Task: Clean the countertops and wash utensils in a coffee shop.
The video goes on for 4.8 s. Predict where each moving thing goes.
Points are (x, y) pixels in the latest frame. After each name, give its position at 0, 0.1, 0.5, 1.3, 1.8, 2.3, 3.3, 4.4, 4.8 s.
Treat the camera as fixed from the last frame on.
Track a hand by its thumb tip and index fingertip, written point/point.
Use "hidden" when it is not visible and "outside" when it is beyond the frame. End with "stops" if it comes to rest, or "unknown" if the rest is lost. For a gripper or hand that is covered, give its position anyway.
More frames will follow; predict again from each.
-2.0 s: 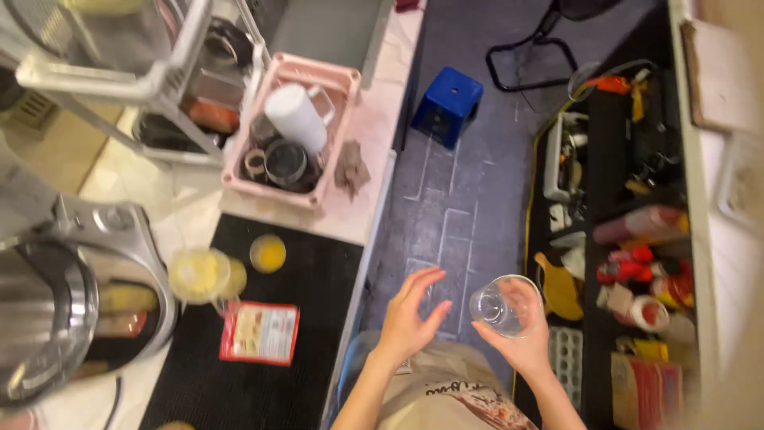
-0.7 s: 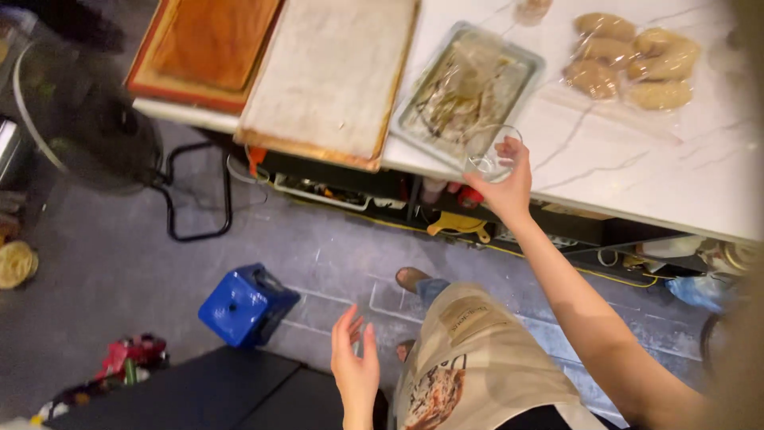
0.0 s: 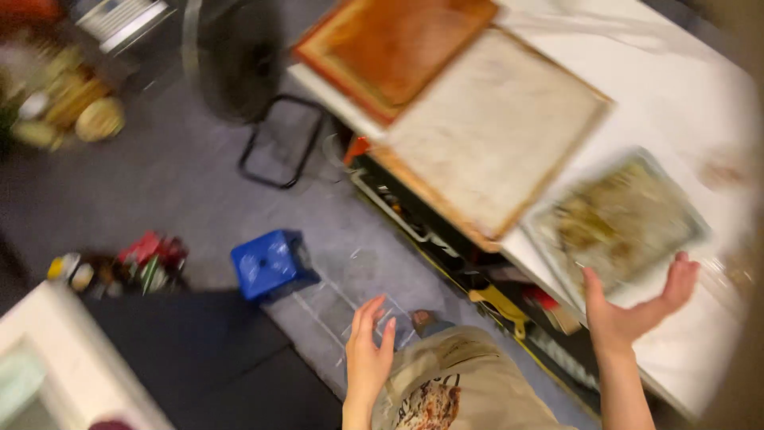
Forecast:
left hand: (391, 320)/(380, 295) (362, 324)/(348, 302) outside outside outside outside outside outside outside
right hand: (588, 271)/(676, 262) (542, 247)/(598, 228) (158, 368)/(136, 355) outside outside outside outside outside outside

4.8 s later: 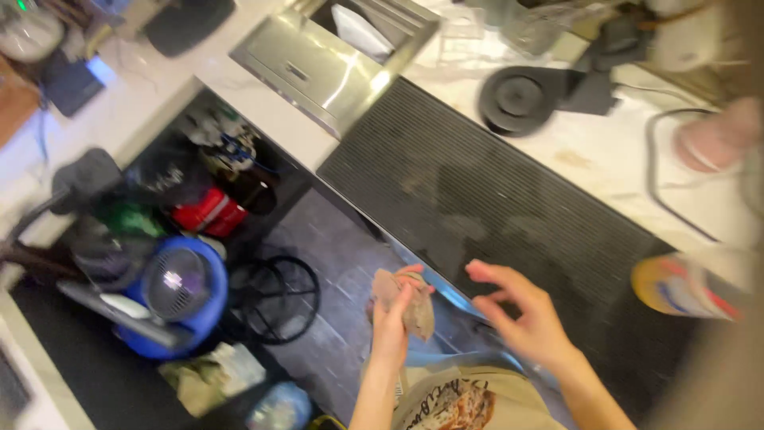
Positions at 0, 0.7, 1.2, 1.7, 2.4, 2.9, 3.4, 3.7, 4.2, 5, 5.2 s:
gray-brown cleaning rag: (403, 301) (291, 109) (238, 119) (248, 93) (418, 82) (461, 84) (470, 84) (476, 84) (486, 84) (477, 87) (446, 103)
stainless steel sliding lid: hidden hidden (329, 61) (321, 31) (338, 9) stops
clear acrylic stand with a hole: (461, 32) (461, 32) (461, 32) (461, 32) (455, 68) (430, 145) (430, 149) (437, 152) (436, 143) (437, 138) (441, 145)
left hand: (408, 286)/(414, 275) (284, 90)/(294, 77) (236, 103)/(255, 97) (243, 72)/(264, 74) (423, 101)/(431, 87) (462, 67)/(470, 51) (478, 77)/(478, 66) (490, 64)/(494, 59) (483, 100)/(504, 85) (478, 98)/(498, 84) (436, 106)/(456, 112)
right hand: (480, 307)/(476, 270) (367, 90)/(366, 85) (349, 68)/(361, 65) (360, 33)/(365, 25) (423, 67)/(475, 32) (405, 140)/(458, 122) (406, 145)/(458, 128) (413, 148)/(466, 130) (410, 142)/(465, 121) (411, 136)/(466, 115) (416, 140)/(469, 122)

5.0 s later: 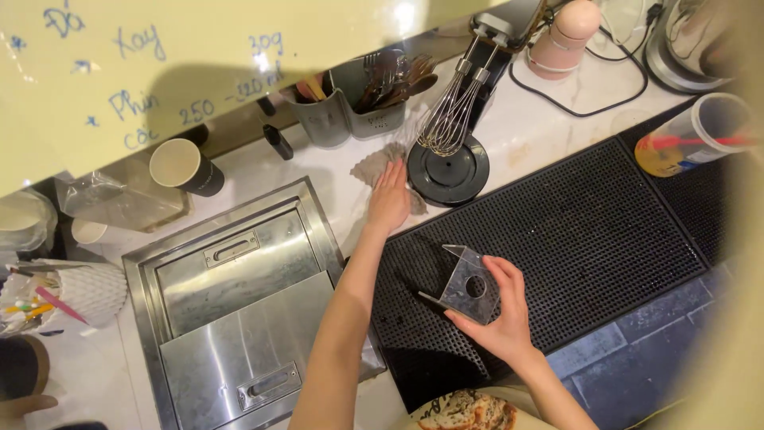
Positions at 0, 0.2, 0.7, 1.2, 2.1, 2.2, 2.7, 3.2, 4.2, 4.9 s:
gray-brown cleaning rag: (384, 176) (382, 215) (384, 143) (311, 173) (287, 196) (289, 196) (295, 194) (293, 200) (303, 171) (281, 169)
clear acrylic stand with a hole: (464, 284) (474, 285) (480, 295) (459, 293) (463, 298) (463, 298) (426, 270) (385, 184) (349, 187) (349, 187)
black handheld milk frother: (278, 141) (278, 141) hidden hidden hidden hidden hidden hidden (344, 199) (314, 196)
left hand: (404, 188)/(406, 164) (387, 231)/(404, 218) (394, 162)/(405, 139) (327, 179)/(324, 158) (285, 166)/(279, 147) (291, 161)/(280, 142) (293, 185)/(292, 180) (298, 193)/(296, 176) (311, 178)/(316, 176) (298, 170)/(275, 155)
right hand: (452, 311)/(487, 258) (459, 310)/(496, 259) (465, 318)/(502, 271) (445, 316)/(479, 267) (450, 322)/(484, 272) (449, 323)/(484, 273) (414, 293)/(443, 242) (345, 216)/(371, 163) (346, 204)/(359, 192) (321, 195)/(332, 183)

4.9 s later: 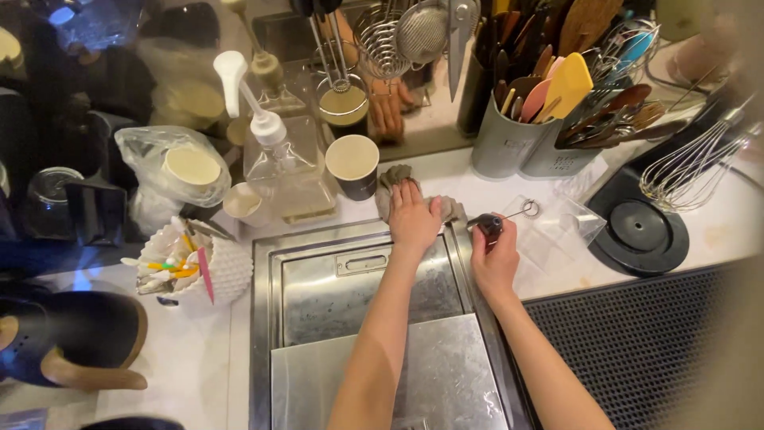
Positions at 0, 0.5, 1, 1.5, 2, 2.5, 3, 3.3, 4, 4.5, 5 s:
gray-brown cleaning rag: (412, 195) (338, 222) (419, 175) (394, 177) (437, 159) (453, 171) (410, 180) (377, 220) outside (227, 405) outside
black handheld milk frother: (489, 227) (481, 226) (475, 219) (478, 215) (480, 210) (492, 212) (482, 212) (474, 214) (441, 204) (408, 213) (408, 213)
white textured holder with small utensils: (193, 265) (193, 265) (193, 265) (193, 265) (193, 265) (193, 265) (193, 265) (193, 265) (193, 265) (190, 314) (184, 299)
left hand: (433, 199)/(407, 180) (349, 226)/(346, 211) (432, 184)/(432, 158) (410, 192)/(413, 172) (452, 163)/(455, 142) (470, 188)/(487, 177) (431, 192)/(433, 178) (395, 222)/(398, 217) outside/(236, 426) (255, 427)/(246, 400) outside/(232, 429)
right hand: (474, 228)/(491, 217) (467, 226)/(485, 218) (462, 221)/(481, 209) (466, 216)/(483, 205) (468, 211)/(489, 200) (477, 212)/(505, 203) (470, 212)/(490, 200) (466, 214)/(481, 200) (435, 215)/(461, 198) (188, 356)/(235, 272) (173, 343)/(209, 270)

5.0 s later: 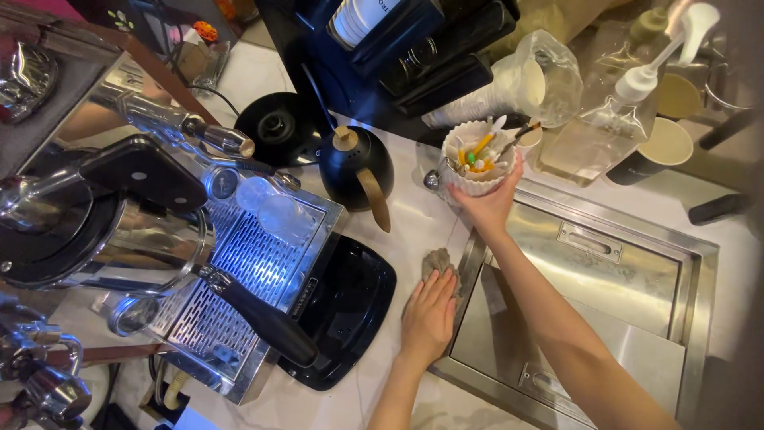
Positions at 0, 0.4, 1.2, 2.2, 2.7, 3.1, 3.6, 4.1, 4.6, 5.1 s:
gray-brown cleaning rag: (439, 270) (457, 187) (446, 175) (440, 174) (467, 147) (480, 141) (458, 209) (450, 167) (408, 268) (404, 280)
white textured holder with small utensils: (481, 159) (557, 227) (560, 296) (570, 326) (573, 312) (576, 302) (579, 290) (576, 273) (490, 172) (458, 140)
left hand: (453, 302)/(452, 277) (467, 215)/(470, 195) (452, 193)/(458, 171) (447, 189)/(447, 167) (477, 160)/(482, 141) (501, 139)/(507, 133) (450, 233)/(465, 223) (438, 167)/(450, 161) (396, 293)/(413, 280) (404, 306)/(415, 292)
right hand: (449, 186)/(515, 148) (519, 255)/(606, 209) (522, 320)/(617, 289) (527, 356)/(624, 320) unknown

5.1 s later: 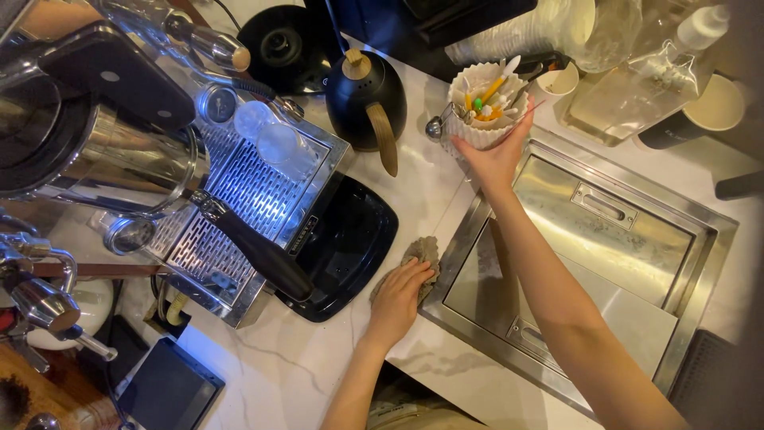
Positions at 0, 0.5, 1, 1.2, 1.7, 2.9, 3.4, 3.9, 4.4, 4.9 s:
gray-brown cleaning rag: (419, 259) (407, 210) (397, 165) (384, 136) (369, 68) (392, 30) (390, 55) (382, 70) (409, 88) (439, 108)
black gooseneck kettle with wooden handle: (366, 102) (356, 123) (369, 92) (356, 46) (381, 37) (576, 78) (591, 119) (578, 129) (568, 124) (426, 13)
left hand: (418, 285)/(430, 272) (438, 248)/(434, 225) (423, 196)/(410, 170) (402, 147)/(396, 125) (392, 88)/(372, 69) (413, 47)/(405, 28) (407, 56)/(392, 43) (406, 81)/(386, 66) (382, 62)/(359, 49) (452, 124)/(450, 104)
right hand: (454, 141)/(532, 101) (363, 152)/(369, 154) (399, 115)/(408, 135) (410, 78)/(412, 88) (454, 81)/(453, 96) (682, 144)/(703, 126) (713, 201)/(702, 214) (702, 211)/(693, 217) (642, 216)/(658, 205) (481, 69)/(486, 78)

